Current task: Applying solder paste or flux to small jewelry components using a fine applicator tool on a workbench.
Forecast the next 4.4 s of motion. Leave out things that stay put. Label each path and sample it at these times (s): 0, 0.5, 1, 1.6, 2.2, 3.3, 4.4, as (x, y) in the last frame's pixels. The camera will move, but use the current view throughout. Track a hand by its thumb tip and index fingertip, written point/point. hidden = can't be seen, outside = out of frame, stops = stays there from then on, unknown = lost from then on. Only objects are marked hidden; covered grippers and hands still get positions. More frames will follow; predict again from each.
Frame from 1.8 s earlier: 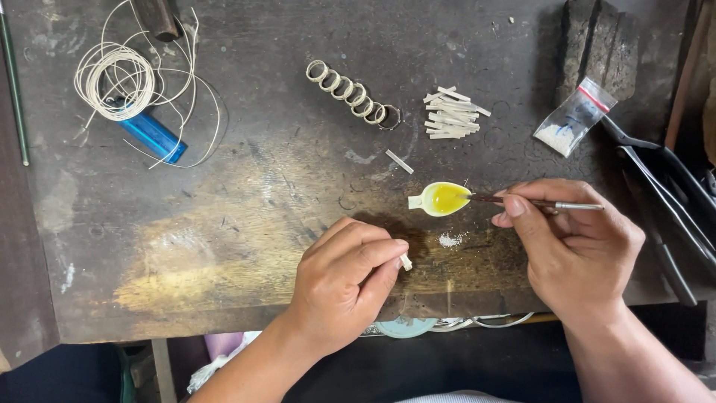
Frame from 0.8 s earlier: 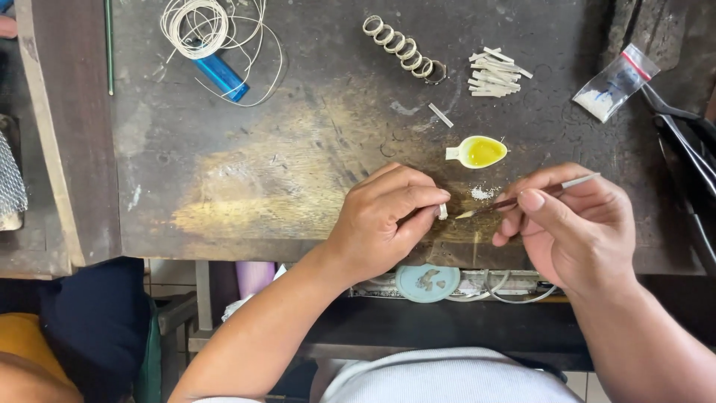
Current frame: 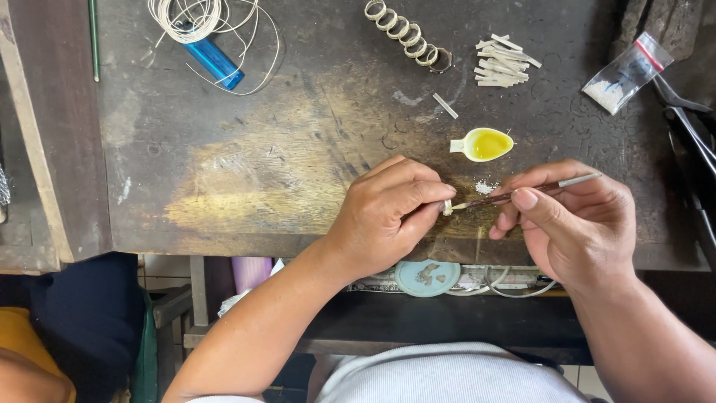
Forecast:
small silver ring: (446, 207) (457, 197) (460, 186) (456, 186) stops
fine brush with brown and white handle: (526, 193) (593, 148) (575, 146) (592, 152) (535, 187) (534, 187) (576, 163)
left hand: (440, 195)/(451, 194) (450, 193)/(455, 187) (458, 194)/(455, 188) (463, 199)/(453, 201) (459, 199)/(449, 199) (459, 199)/(449, 202) (448, 192)/(448, 185)
right hand: (519, 196)/(521, 213) (580, 145)/(575, 144) (558, 141)/(563, 140) (576, 147)/(578, 145) (536, 189)/(525, 184) (530, 191)/(523, 182) (576, 158)/(576, 154)

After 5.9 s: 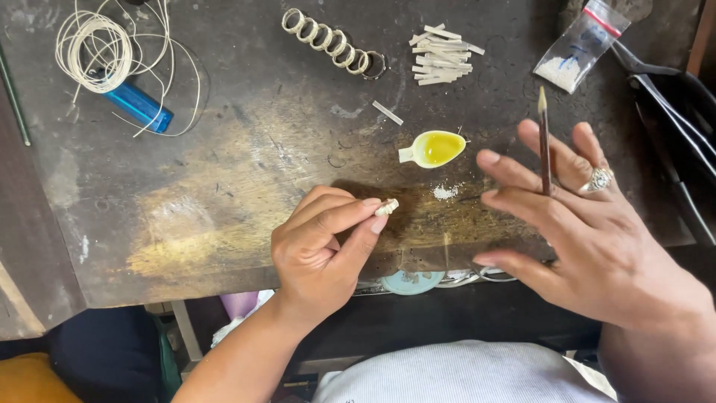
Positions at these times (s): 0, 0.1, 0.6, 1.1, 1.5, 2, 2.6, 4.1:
fine brush with brown and white handle: (545, 154) (537, 141) (588, 100) (553, 92) (573, 90) (548, 90) (599, 83) (531, 165)
right hand: (479, 257)/(486, 195) (462, 252)/(483, 172) (480, 221)/(519, 118) (447, 205)/(488, 115) (464, 190)/(504, 110) (440, 196)/(486, 104) (476, 176)/(531, 91) (521, 174)/(523, 158)

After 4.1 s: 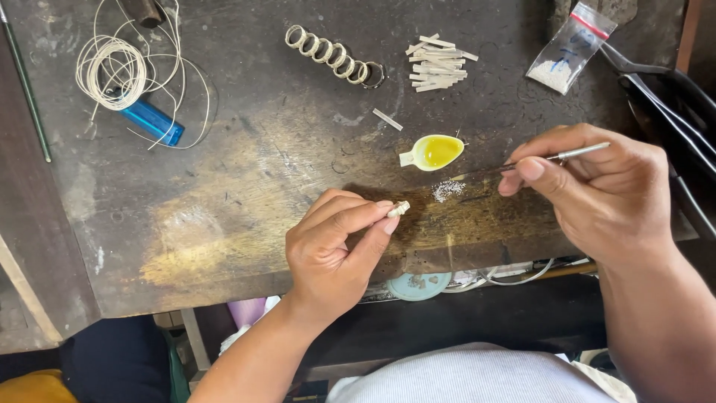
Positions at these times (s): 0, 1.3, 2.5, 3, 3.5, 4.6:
fine brush with brown and white handle: (528, 163) (511, 170) (504, 173) (523, 162) (533, 149) (531, 153)
right hand: (518, 173)/(519, 156) (494, 165)/(501, 167) (488, 169)/(496, 170) (511, 154)/(516, 156) (522, 140)/(528, 146) (522, 144)/(524, 148)

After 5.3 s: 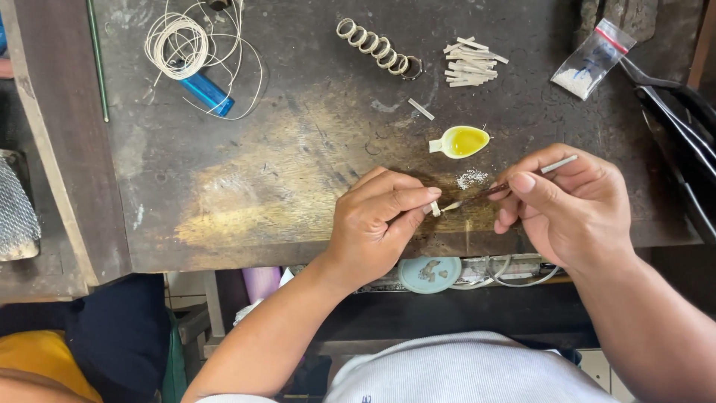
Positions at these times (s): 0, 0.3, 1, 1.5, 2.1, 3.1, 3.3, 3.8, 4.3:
left hand: (428, 200)/(438, 195) (427, 200)/(439, 195) (429, 200)/(438, 196) (428, 201)/(440, 198) (430, 201)/(438, 192) (447, 208)/(439, 211) stops
right hand: (517, 178)/(512, 181) (511, 182)/(505, 182) (505, 191)/(503, 182) (509, 200)/(508, 180) (526, 187)/(526, 177) (525, 176)/(523, 174) stops

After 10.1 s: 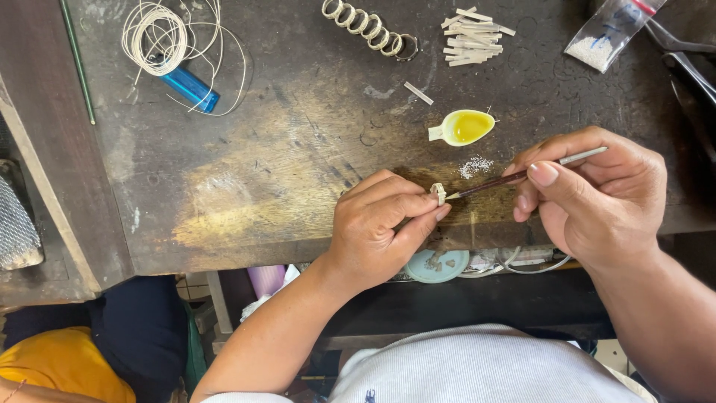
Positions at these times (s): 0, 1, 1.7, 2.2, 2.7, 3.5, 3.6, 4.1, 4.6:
fine brush with brown and white handle: (526, 174) (525, 175) (526, 175) (522, 175) (525, 175) (525, 174) (526, 175) (524, 177) (560, 186)
right hand: (532, 168)/(532, 167) (531, 168)/(531, 168) (533, 168)/(531, 168) (528, 171)/(528, 168) (531, 169)/(531, 169) (531, 167)/(530, 168) (531, 167)/(531, 168) (529, 170)/(531, 170) (562, 192)/(568, 184)

